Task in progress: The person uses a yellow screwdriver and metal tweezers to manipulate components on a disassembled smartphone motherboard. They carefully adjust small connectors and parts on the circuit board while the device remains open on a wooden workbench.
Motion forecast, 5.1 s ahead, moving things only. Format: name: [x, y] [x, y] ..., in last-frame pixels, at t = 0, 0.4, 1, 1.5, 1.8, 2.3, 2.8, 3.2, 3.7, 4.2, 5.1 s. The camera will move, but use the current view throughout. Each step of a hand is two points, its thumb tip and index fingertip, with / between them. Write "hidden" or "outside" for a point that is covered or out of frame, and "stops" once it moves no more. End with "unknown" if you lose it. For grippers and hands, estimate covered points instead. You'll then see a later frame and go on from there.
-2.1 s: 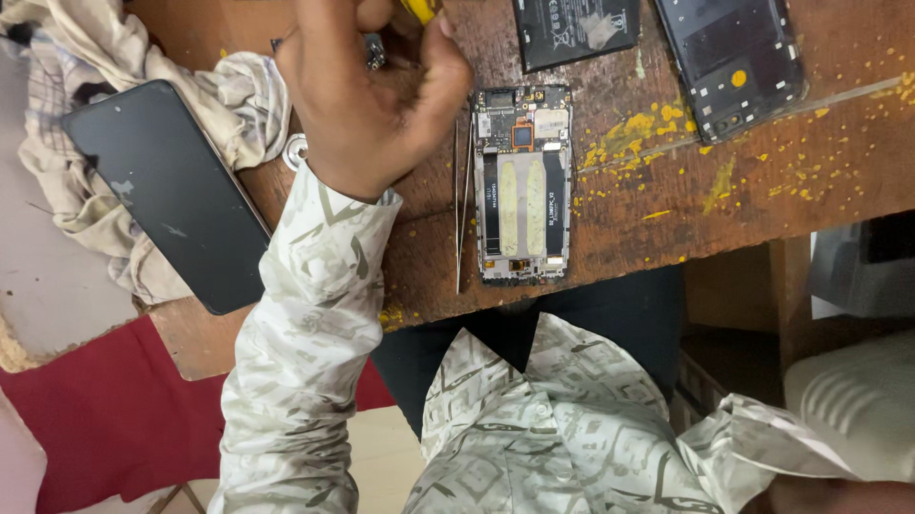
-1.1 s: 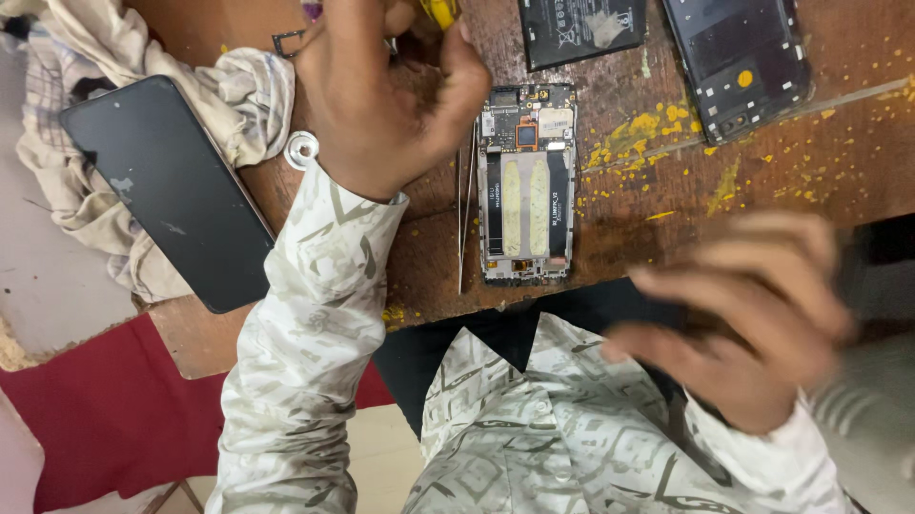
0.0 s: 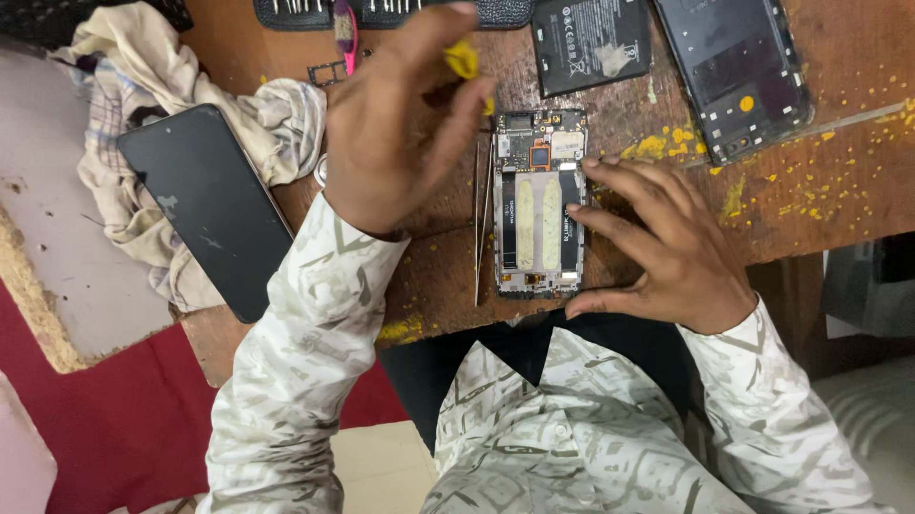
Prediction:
yellow screwdriver: [466, 66] [471, 83] hidden hidden hidden [482, 85] [483, 80] [483, 76] [480, 77] [486, 62] [482, 60]
left hand: [482, 75]/[447, 12] [503, 97]/[465, 36] [539, 105]/[542, 27] [514, 76]/[501, 11] [522, 82]/[525, 27] [536, 85]/[507, 25] [527, 89]/[516, 16] [513, 86]/[504, 19] [521, 94]/[498, 13] [500, 87]/[489, 6] [496, 74]/[478, 4]

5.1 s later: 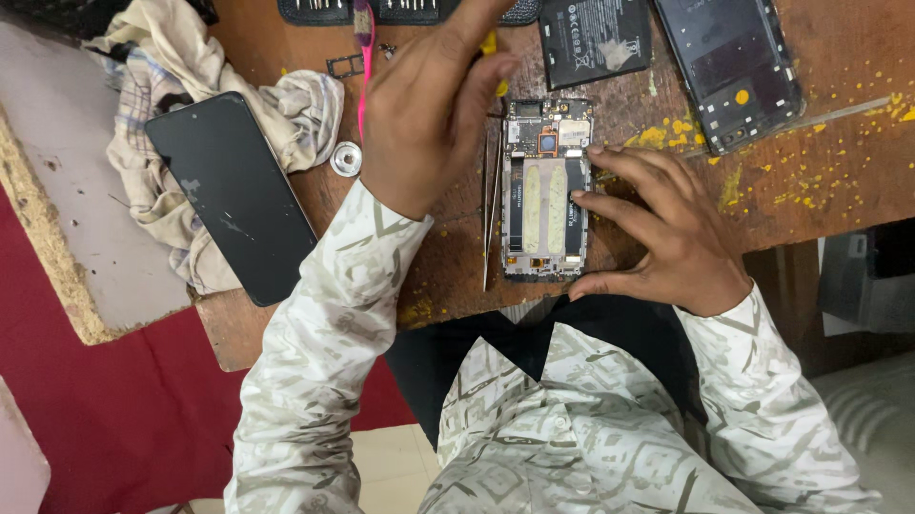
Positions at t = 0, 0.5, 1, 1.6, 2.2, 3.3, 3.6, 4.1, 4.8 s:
yellow screwdriver: [490, 49] [453, 47] [421, 30] [490, 75] [499, 86] [546, 70] [703, 0] [604, 26] [500, 19]
left hand: [502, 64]/outside [513, 58]/outside [464, 27]/outside [479, 114]/[496, 90] [480, 123]/[492, 107] [537, 126]/[534, 104] [665, 52]/[662, 39] outside [502, 9]/outside
right hand: [574, 303]/[579, 201] [574, 303]/[577, 200] [574, 301]/[578, 199] [574, 289]/[578, 201] [573, 290]/[579, 204] [572, 279]/[579, 209] stops

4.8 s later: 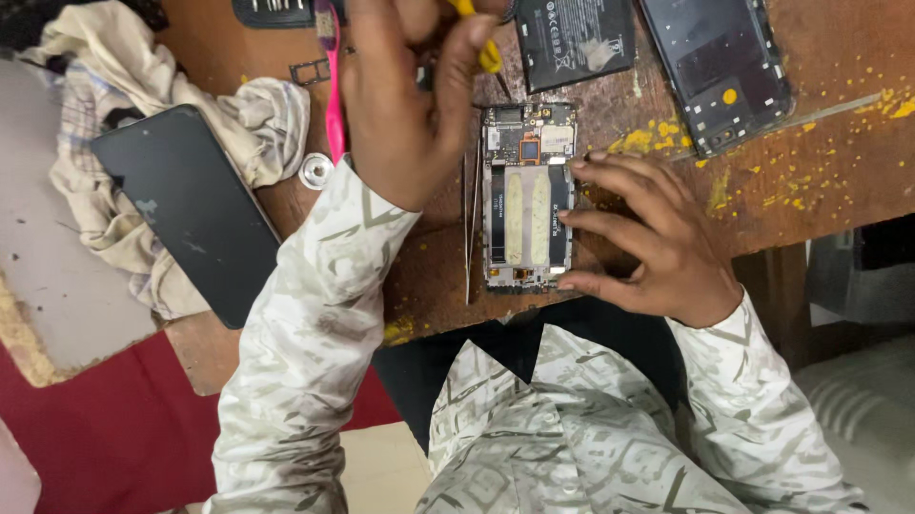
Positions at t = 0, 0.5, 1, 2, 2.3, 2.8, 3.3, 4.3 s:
yellow screwdriver: [478, 31] [481, 17] [505, 22] [612, 22] [592, 37] [561, 62] [527, 43] [516, 20]
left hand: [480, 20]/outside [490, 28]/outside [514, 45]/outside [576, 63]/[602, 20] [599, 46]/[579, 20] [569, 46]/[570, 9] [560, 37]/[546, 23] [536, 2]/outside

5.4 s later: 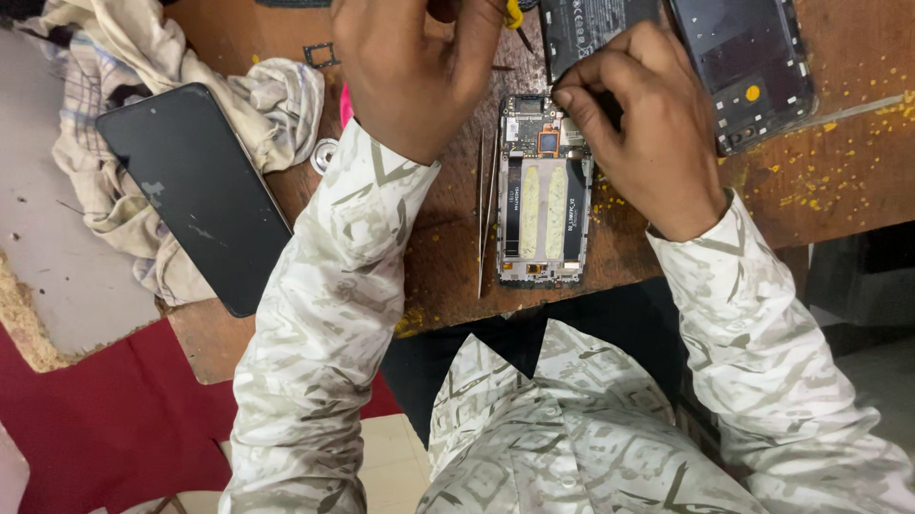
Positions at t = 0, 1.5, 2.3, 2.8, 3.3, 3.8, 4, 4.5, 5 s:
yellow screwdriver: [512, 14] hidden [406, 39] [428, 96] [436, 155] stops
metal tweezers: [485, 210] [485, 210] [485, 210] [485, 210] [485, 210] [480, 192] [469, 188] [443, 166] [393, 175]
left hand: outside outside [394, 47]/outside [423, 111]/[434, 52] [426, 134]/[413, 131] [479, 256]/[456, 230] [467, 249]/[445, 229] [443, 200]/[421, 203] [416, 203]/[398, 205]
right hand: [569, 98]/[581, 97] [589, 242]/[621, 185] [576, 236]/[612, 173] [572, 242]/[609, 174] [572, 240]/[609, 168] [589, 205]/[610, 178] [585, 190]/[610, 179] [581, 190]/[609, 176] [582, 191]/[605, 185]

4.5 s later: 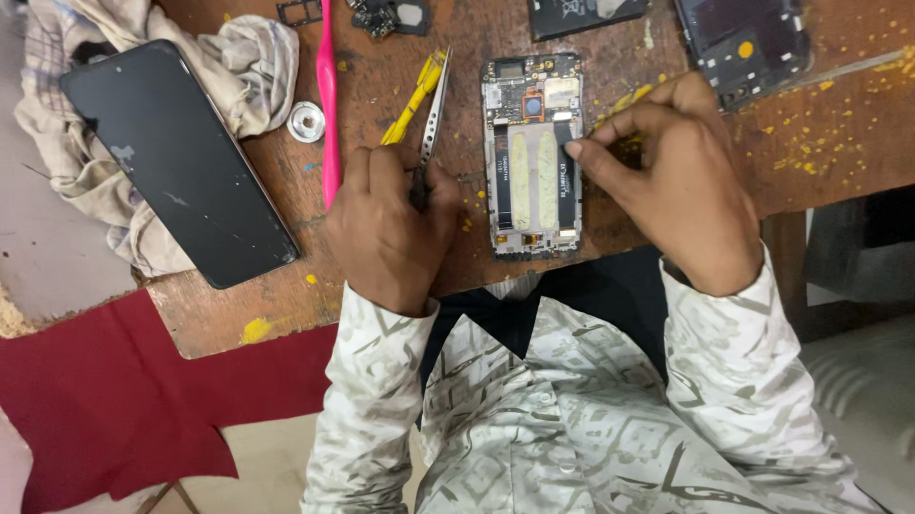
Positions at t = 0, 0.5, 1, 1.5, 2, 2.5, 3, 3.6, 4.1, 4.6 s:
metal tweezers: [430, 128] [377, 139] [367, 152] [336, 177] [330, 184] [519, 223] [526, 227] [503, 201] [487, 190] [415, 203]
disassembled smartphone with exposed motherboard: [533, 156] [533, 156] [533, 156] [533, 156] [533, 156] [533, 156] [533, 159] [538, 157] [530, 152] [534, 137]
left hand: [432, 165]/[408, 168] [402, 169]/[383, 171] [400, 176]/[345, 142] [388, 177]/[347, 162] [389, 181]/[357, 173] [589, 264]/[502, 225] [572, 254]/[511, 223] [578, 243]/[484, 207] [560, 244]/[463, 195] [452, 237]/[427, 210]
right hand: [577, 154]/[606, 139] [578, 155]/[602, 148] [575, 153]/[598, 142] [597, 134]/[615, 132] [592, 142]/[601, 130] [596, 150]/[605, 138] [607, 148]/[615, 136] [596, 155]/[605, 146] [631, 135]/[633, 120] [615, 215]/[617, 188]

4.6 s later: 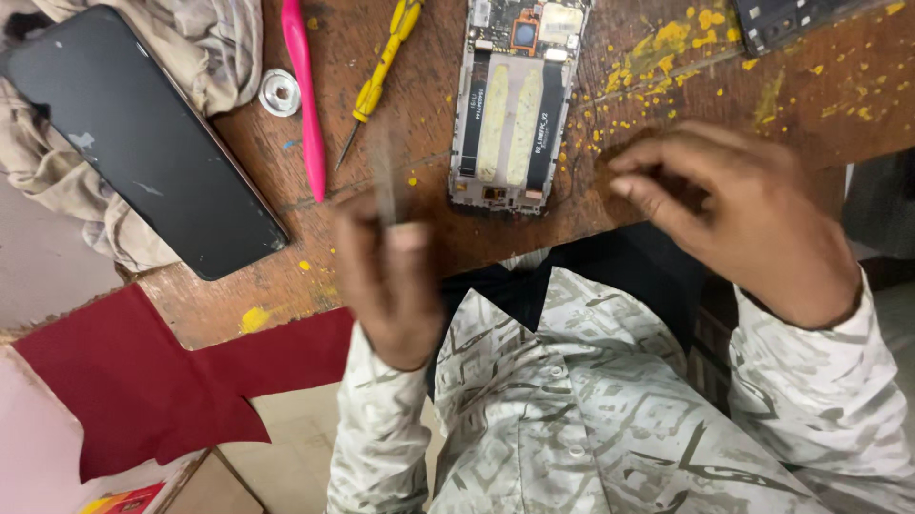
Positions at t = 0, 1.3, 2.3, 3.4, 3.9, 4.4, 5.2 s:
metal tweezers: [387, 186] [368, 142] [355, 150] [330, 94] [330, 92] [332, 90] [325, 94]
disassembled smartphone with exposed motherboard: [515, 100] [511, 81] [492, 90] [503, 103] stops
left hand: [422, 227]/[399, 193] [412, 142]/[389, 105] [411, 139]/[393, 120] [386, 90]/[380, 74] [382, 86]/[377, 73] [385, 83]/[379, 69] [388, 85]/[386, 77]
right hand: [621, 185]/[623, 152] [575, 143]/[571, 48] [546, 137]/[560, 70] [545, 139]/[569, 69] [549, 141]/[569, 68] [555, 136]/[569, 69] [547, 139]/[569, 77]

